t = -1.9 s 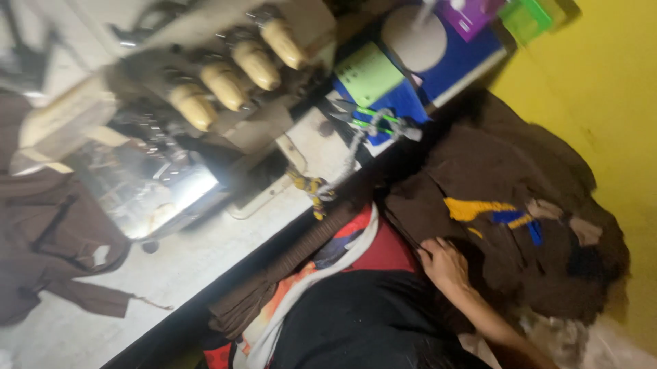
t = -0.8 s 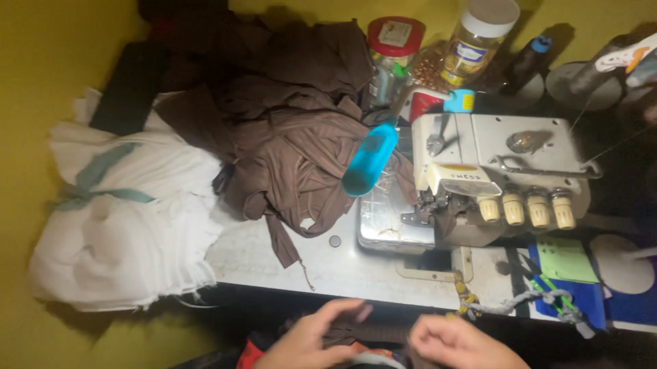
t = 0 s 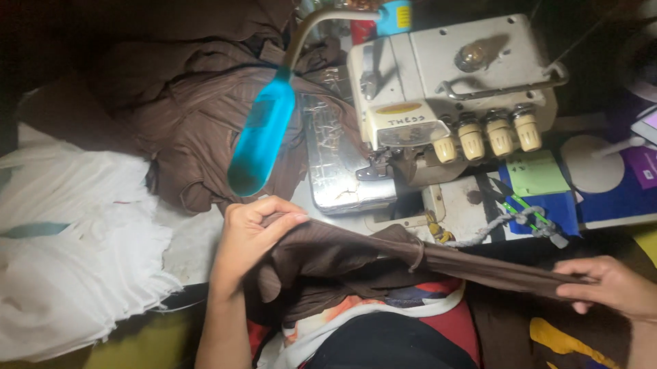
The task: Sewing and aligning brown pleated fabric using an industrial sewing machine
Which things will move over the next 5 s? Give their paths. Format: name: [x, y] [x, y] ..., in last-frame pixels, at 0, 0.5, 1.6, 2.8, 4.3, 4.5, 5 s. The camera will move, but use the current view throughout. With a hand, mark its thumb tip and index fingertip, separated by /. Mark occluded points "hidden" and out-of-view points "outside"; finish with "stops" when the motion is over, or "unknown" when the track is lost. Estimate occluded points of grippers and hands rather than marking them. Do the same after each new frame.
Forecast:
brown pleated fabric piece: [354, 256] [377, 281] [346, 287] [340, 255] [393, 273] [392, 267] [391, 248]
left hand: [303, 215]/[302, 219] [343, 281]/[337, 283] [354, 268]/[363, 239] [303, 127]/[303, 117] [384, 207]/[380, 176] [380, 199]/[372, 170] [370, 155]/[349, 132]

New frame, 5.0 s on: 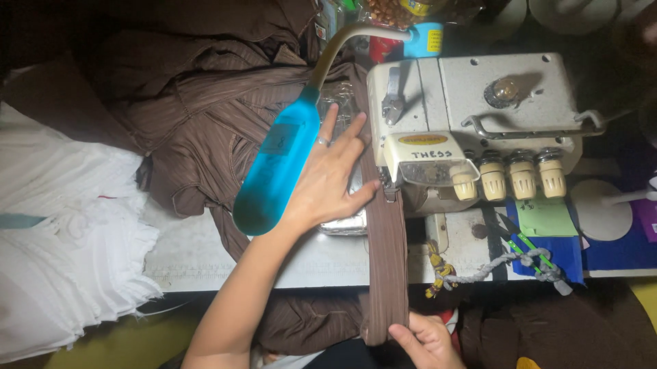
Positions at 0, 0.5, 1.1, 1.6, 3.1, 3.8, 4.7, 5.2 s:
brown pleated fabric piece: [387, 277] [385, 256] [386, 273] [391, 294] [372, 250] [364, 245] [342, 209] [330, 218]
left hand: [380, 184]/[360, 156] [365, 126]/[343, 96] [353, 290]/[344, 292] [371, 330]/[372, 331] [335, 267]/[323, 270] [315, 237]/[312, 241] [285, 149]/[285, 152] [275, 192]/[270, 179]
right hand: [392, 326]/[376, 320] [392, 268]/[415, 291] [390, 306]/[380, 301] [402, 334]/[402, 337] [405, 261]/[406, 255] [414, 278]/[422, 248] [376, 252]/[367, 249] [365, 253]/[368, 236]

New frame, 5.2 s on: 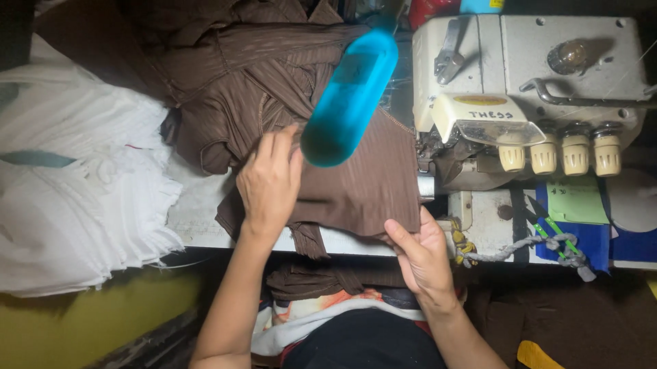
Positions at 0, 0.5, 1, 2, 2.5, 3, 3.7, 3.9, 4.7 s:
brown pleated fabric piece: [354, 184] [374, 165] [381, 161] [368, 177] stops
brown pleated fabric piece: hidden hidden hidden [403, 284] [380, 280] [366, 282] [326, 307] [387, 324] [353, 306]
green-handled thread snips: [548, 230] [548, 230] [548, 230] [548, 230] [548, 230] [548, 230] [548, 230] [541, 230] [423, 285]
left hand: [304, 151]/[300, 138] [385, 218]/[378, 223] [354, 90]/[353, 75] [379, 287]/[382, 284] [372, 289]/[366, 278] [342, 298]/[336, 282] [277, 344]/[308, 340] [337, 350]/[369, 279] [375, 293]/[405, 231]
right hand: [390, 221]/[394, 205] [436, 217]/[385, 210] [386, 221]/[391, 197] [521, 265]/[522, 264] [392, 291]/[394, 279] [396, 291]/[398, 289] [582, 258]/[579, 254] [550, 245]/[559, 230] [407, 283]/[409, 274]

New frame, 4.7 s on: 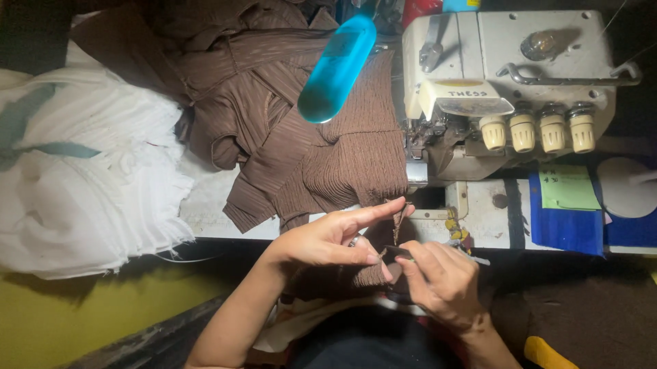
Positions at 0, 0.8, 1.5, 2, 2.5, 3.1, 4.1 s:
brown pleated fabric piece: [354, 272] [449, 262] [473, 312] [418, 229] [341, 180] [400, 228] [367, 311]
brown pleated fabric piece: hidden hidden hidden [346, 287] [346, 287] [346, 287] [367, 281]
green-handled thread snips: [421, 258] [536, 221] stops
left hand: [375, 258]/[401, 203] [417, 267]/[455, 255] [419, 300]/[427, 306] [329, 205]/[338, 203] [180, 52]/[175, 43] [282, 245]/[269, 238] [353, 289]/[353, 280]
right hand: [405, 254]/[407, 246] [469, 230]/[461, 225] [652, 295]/[600, 266] unknown

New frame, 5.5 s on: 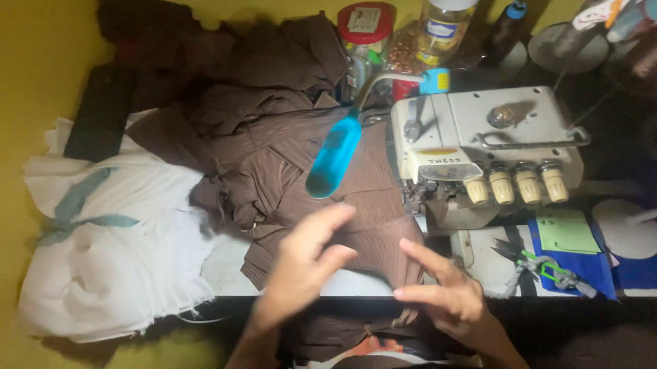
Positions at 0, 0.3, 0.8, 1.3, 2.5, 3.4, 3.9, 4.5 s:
brown pleated fabric piece: [380, 272] [393, 278] [394, 273] [387, 281] [358, 210] [369, 199] [381, 193] [379, 161]
left hand: [340, 244]/[342, 209] [401, 254]/[394, 252] [396, 266]/[409, 248] [394, 326]/[401, 262] [356, 204]/[355, 195] [374, 154]/[378, 152] [382, 204]/[377, 187] [389, 224]/[403, 202]
right hand: [429, 297]/[399, 296] [452, 296]/[433, 275] [405, 267]/[401, 271] [414, 265]/[408, 260] [402, 191]/[399, 200] [410, 224]/[394, 192] [413, 218]/[398, 195] [407, 231]/[407, 228]

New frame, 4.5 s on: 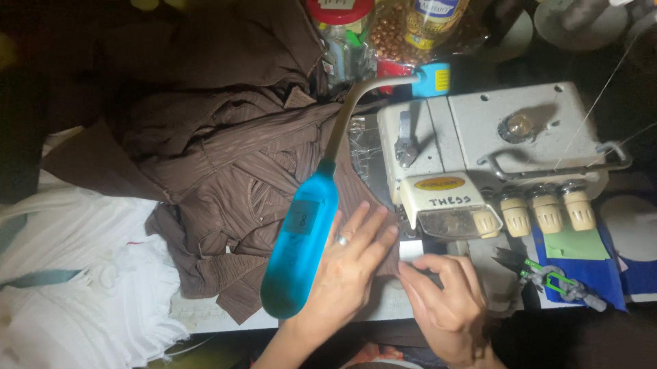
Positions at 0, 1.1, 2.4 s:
brown pleated fabric piece: [364, 210] [371, 233] [368, 234]
left hand: [381, 260]/[396, 233] [409, 315]/[418, 304] [425, 296]/[402, 268]
right hand: [402, 268]/[402, 266] [423, 303]/[407, 280] [427, 302]/[418, 303]

